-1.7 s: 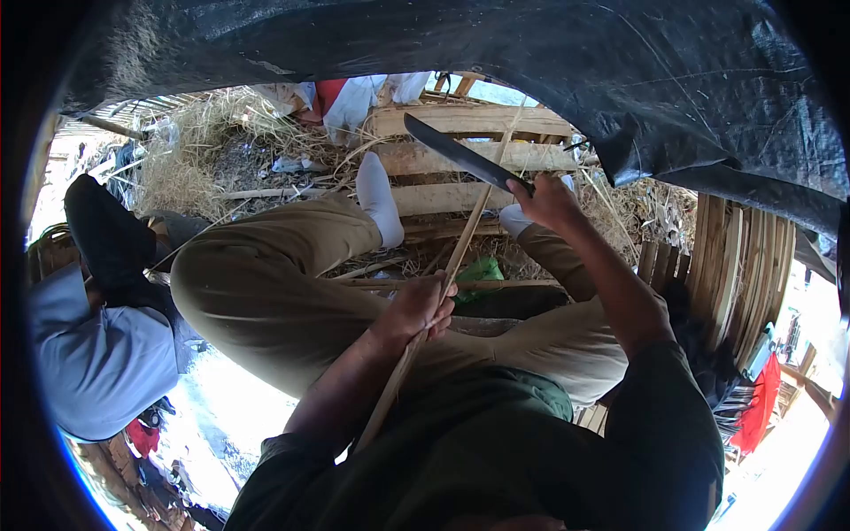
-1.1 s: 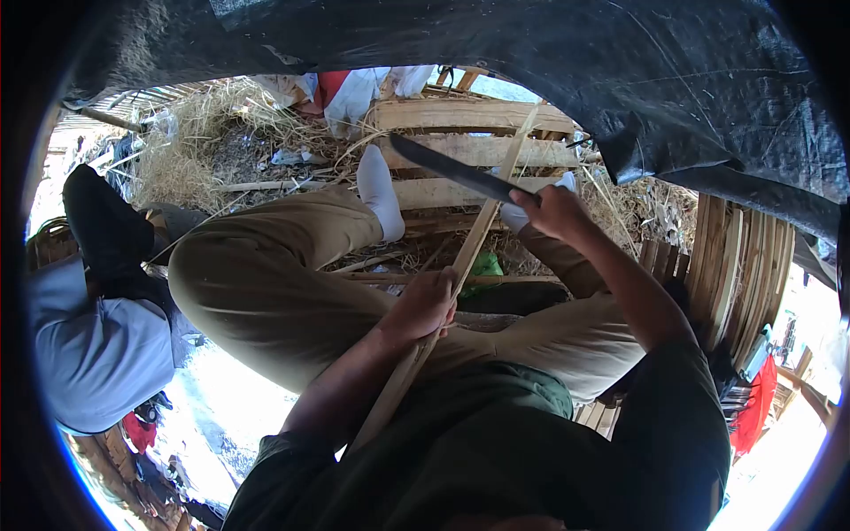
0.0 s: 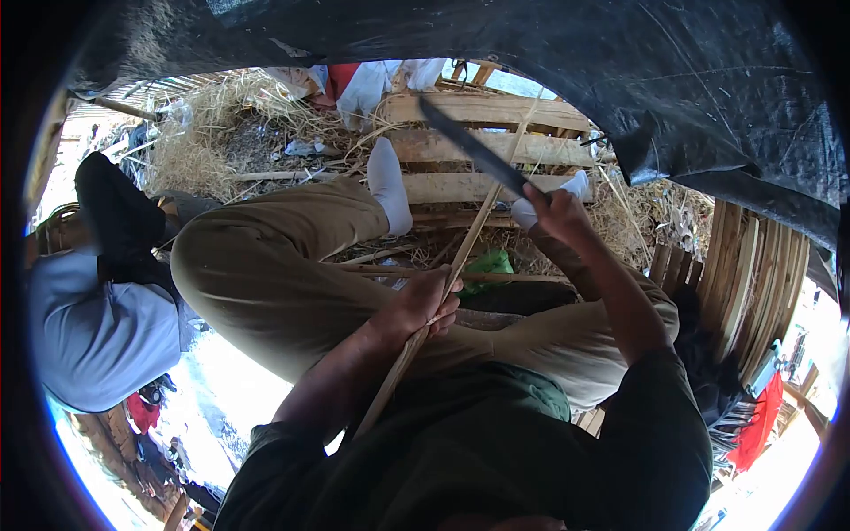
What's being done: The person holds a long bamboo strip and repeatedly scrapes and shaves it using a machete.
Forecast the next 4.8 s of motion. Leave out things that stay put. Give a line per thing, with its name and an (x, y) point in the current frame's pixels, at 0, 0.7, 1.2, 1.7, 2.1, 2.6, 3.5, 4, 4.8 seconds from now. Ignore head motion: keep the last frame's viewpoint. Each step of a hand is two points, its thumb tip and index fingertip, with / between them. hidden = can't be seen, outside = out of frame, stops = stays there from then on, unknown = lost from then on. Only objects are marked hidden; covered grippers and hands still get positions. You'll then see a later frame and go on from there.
machete: (489, 159) (487, 165) (511, 156) (501, 167) (525, 152) (497, 172) (523, 153) (494, 173) (509, 180)
long bamboo strip: (452, 271) (504, 238) (517, 231) (516, 232) (516, 230) (513, 230) (520, 231) (521, 230) (519, 237)
left hand: (454, 279)/(455, 290) (498, 250)/(497, 275) (511, 239)/(499, 267) (511, 238)/(499, 270) (510, 234)/(500, 263) (511, 232)/(500, 261) (518, 233)/(505, 260) stops
right hand: (527, 193)/(545, 214) (537, 199)/(543, 207) (549, 198)/(555, 217) (544, 208)/(545, 204) (545, 199)/(552, 219) (541, 214)/(544, 230) (550, 198)/(556, 186) (538, 216)/(539, 204) (541, 225)/(547, 252)

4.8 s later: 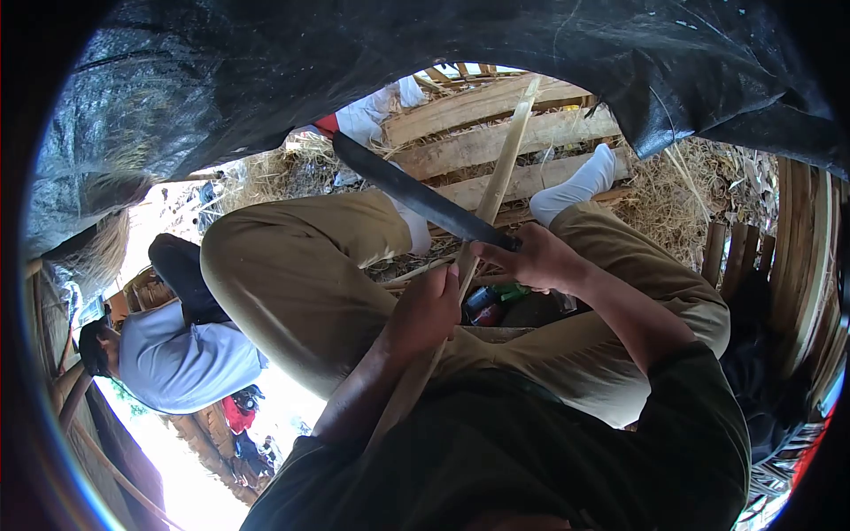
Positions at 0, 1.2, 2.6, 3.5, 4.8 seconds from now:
machete: (438, 210) (453, 217) (455, 181) (473, 129) (455, 156)
long bamboo strip: (464, 268) (431, 283) (407, 302) (408, 294) (405, 290)
left hand: (455, 268)/(454, 296) (433, 290)/(435, 304) (407, 309)/(413, 324) (404, 309)/(410, 325) (403, 298)/(408, 318)
right hand: (477, 254)/(512, 275) (513, 249)/(540, 243) (482, 204)/(524, 216) (484, 151)/(519, 160) (472, 174)/(511, 188)

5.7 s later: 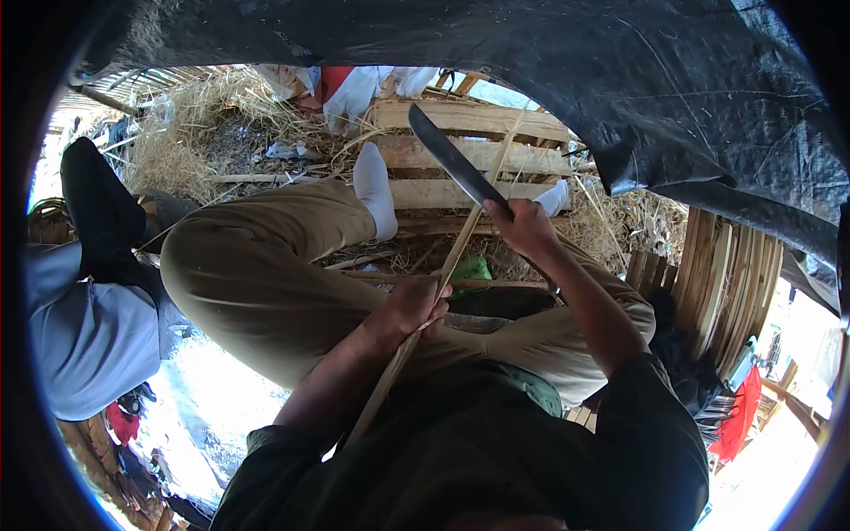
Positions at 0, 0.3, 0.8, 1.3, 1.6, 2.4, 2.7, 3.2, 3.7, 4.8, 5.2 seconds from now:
machete: (467, 175) (465, 179) (476, 171) (464, 182) (489, 165) (494, 155) (456, 179) (479, 173) (446, 203) (483, 184) (475, 195)
long bamboo strip: (445, 273) (447, 274) (447, 272) (447, 270) (448, 272) (449, 272) (449, 268) (448, 266) (446, 273) (449, 291) (445, 284)
right hand: (489, 203)/(507, 217) (490, 203)/(504, 220) (497, 192)/(512, 211) (487, 209)/(501, 231) (501, 190)/(514, 214) (506, 179)/(525, 201) (490, 195)/(509, 218) (496, 198)/(508, 223) (466, 243)/(479, 260) (498, 207)/(507, 222) (495, 220)/(509, 232)

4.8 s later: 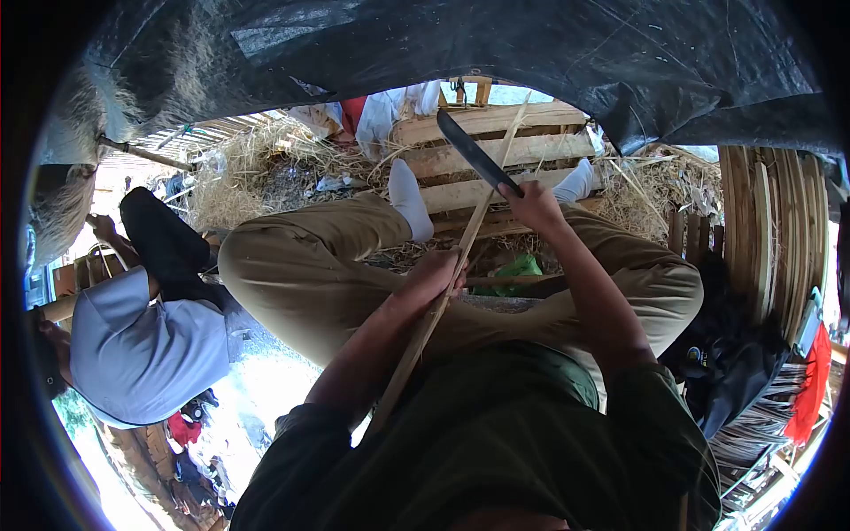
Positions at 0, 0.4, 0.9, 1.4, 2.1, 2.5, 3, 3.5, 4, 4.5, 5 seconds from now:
machete: (487, 167) (480, 177) (490, 159) (464, 180) (467, 186) (455, 194) (450, 197) (444, 198) (469, 164) (504, 156) (564, 131)
long bamboo strip: (460, 260) (459, 257) (456, 255) (458, 250) (457, 249) (458, 251) (460, 254) (459, 259) (451, 260) (439, 262) (448, 254)
left hand: (463, 251)/(466, 270) (457, 256)/(457, 274) (451, 247)/(456, 279) (454, 247)/(460, 269) (452, 247)/(458, 269) (451, 250)/(457, 267) (456, 253)/(461, 268) (456, 242)/(462, 265) (453, 235)/(462, 262) (418, 280)/(434, 300) (442, 244)/(458, 260)
right hand: (503, 184)/(520, 199) (501, 195)/(521, 207) (509, 175)/(527, 186) (489, 198)/(511, 212) (493, 200)/(509, 215) (484, 208)/(500, 229) (474, 214)/(499, 229) (469, 218)/(497, 251) (492, 196)/(515, 240) (518, 182)/(540, 225) (577, 139)/(576, 181)

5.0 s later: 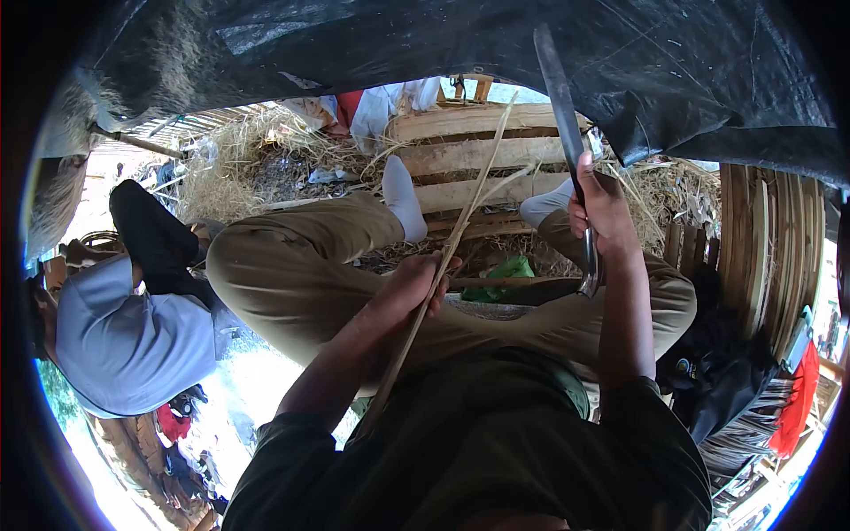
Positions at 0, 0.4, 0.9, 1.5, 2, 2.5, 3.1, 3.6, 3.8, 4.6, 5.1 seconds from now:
machete: (572, 143) (488, 189) (439, 209) (466, 180) (540, 189) (517, 262) (468, 186) (433, 209) (441, 214) (442, 218) (457, 223)
left hand: (438, 253)/(454, 269) (436, 250)/(451, 267) (435, 252)/(451, 270) (433, 254)/(447, 270) (429, 253)/(447, 272) (429, 254)/(446, 272) (438, 248)/(449, 276) (438, 256)/(446, 277) (440, 259)/(448, 281) (439, 255)/(444, 284) (440, 246)/(449, 279)
right hand: (586, 153)/(581, 196) (501, 214)/(512, 236) (463, 212)/(473, 245) (492, 201)/(506, 241) (562, 205)/(573, 219) (520, 250)/(549, 247) (495, 203)/(502, 228) (455, 228)/(474, 254) (459, 226)/(482, 259) (453, 236)/(470, 266) (488, 241)/(498, 283)

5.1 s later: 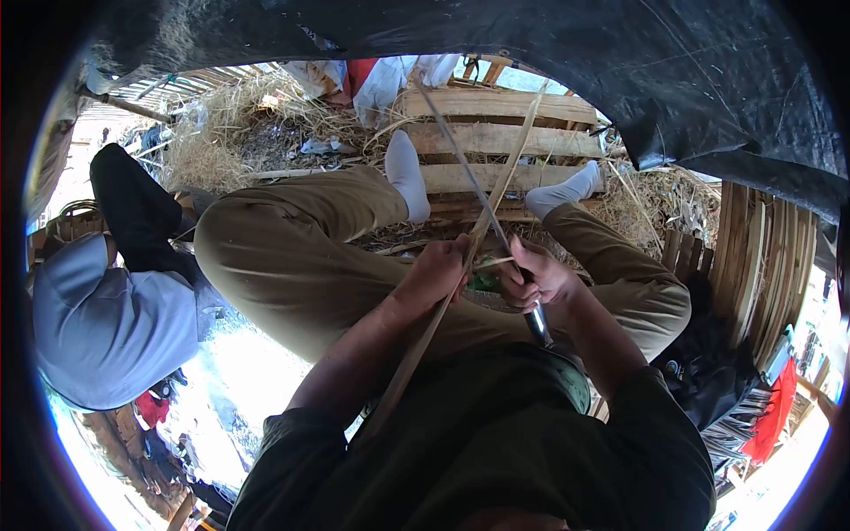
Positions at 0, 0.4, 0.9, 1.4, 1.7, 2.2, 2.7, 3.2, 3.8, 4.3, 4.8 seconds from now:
machete: (489, 212) (675, 168) (660, 152) (632, 161) (571, 161) (581, 171) (507, 248) (578, 185) (506, 118) (504, 120) (507, 109)
long bamboo strip: (469, 254) (454, 258) (432, 275) (439, 261) (437, 255) (438, 238) (436, 252) (454, 258) (469, 249) (471, 218) (477, 201)
left hand: (462, 234)/(467, 269) (455, 226)/(464, 256) (426, 289)/(424, 307) (438, 240)/(442, 275) (451, 217)/(451, 247) (469, 177)/(471, 199) (459, 208)/(457, 232) (453, 241)/(459, 268) (466, 236)/(462, 274) (461, 236)/(461, 263) (465, 212)/(466, 251)
right hand: (521, 235)/(525, 279) (678, 200)/(647, 254) (666, 154)/(654, 196) (663, 191)/(646, 212) (597, 195)/(594, 210) (593, 208)/(592, 232) (523, 257)/(533, 261) (584, 204)/(586, 218) (525, 135)/(539, 151) (526, 139)/(544, 156) (528, 121)/(543, 144)

